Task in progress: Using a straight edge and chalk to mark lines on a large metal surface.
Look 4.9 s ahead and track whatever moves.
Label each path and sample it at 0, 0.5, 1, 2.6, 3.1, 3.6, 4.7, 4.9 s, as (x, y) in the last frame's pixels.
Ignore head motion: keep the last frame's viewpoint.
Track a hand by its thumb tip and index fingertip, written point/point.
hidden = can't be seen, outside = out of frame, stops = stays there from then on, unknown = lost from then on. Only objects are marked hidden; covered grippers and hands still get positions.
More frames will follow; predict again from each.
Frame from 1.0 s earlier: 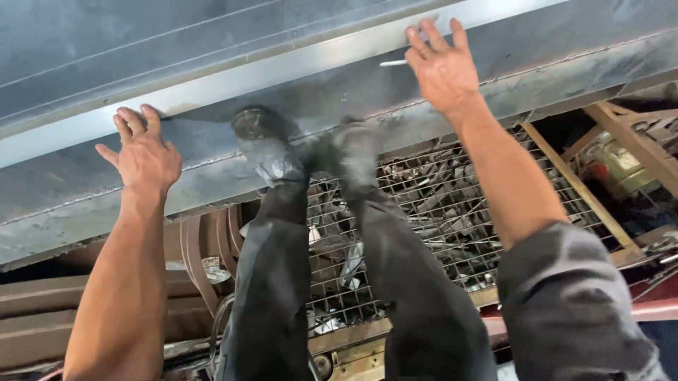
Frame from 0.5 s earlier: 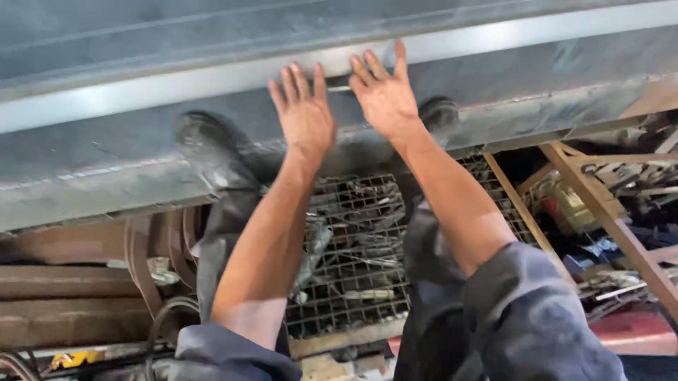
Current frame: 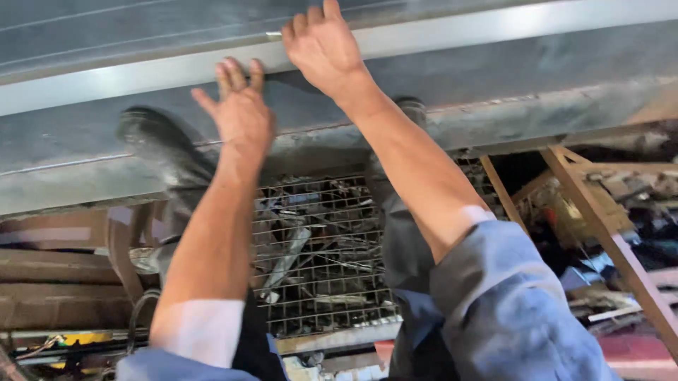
white chalk stick: (274, 34) (391, 48) (490, 60) hidden (674, 26) hidden hidden outside
left hand: (256, 108)/(251, 61) (242, 104)/(236, 63) (250, 114)/(242, 71) (431, 65)/(430, 19) (511, 63)/(504, 1) (667, 37)/outside (624, 45)/outside (640, 42)/outside
right hand: (305, 47)/(303, 35) (547, 28)/(543, 25) (516, 60)/(517, 58) outside outside outside outside outside

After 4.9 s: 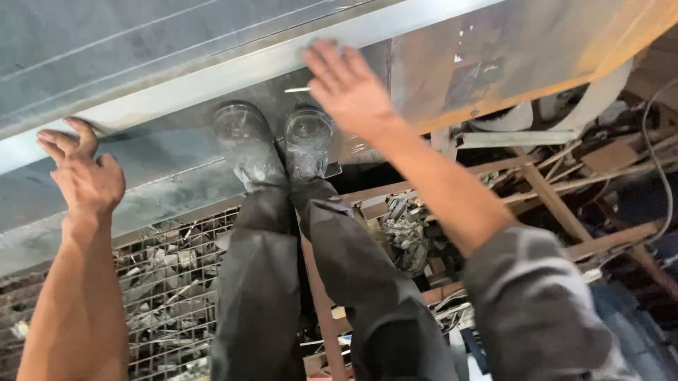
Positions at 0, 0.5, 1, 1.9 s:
white chalk stick: (298, 90) (289, 80) (297, 31) (190, 65)
left hand: (104, 160)/(71, 119) (240, 110)/(189, 67) (241, 117)/(198, 74) (238, 115)/(205, 76)
right hand: (337, 90)/(334, 75) (318, 92)/(312, 77) (329, 40)/(325, 29) (217, 76)/(215, 60)

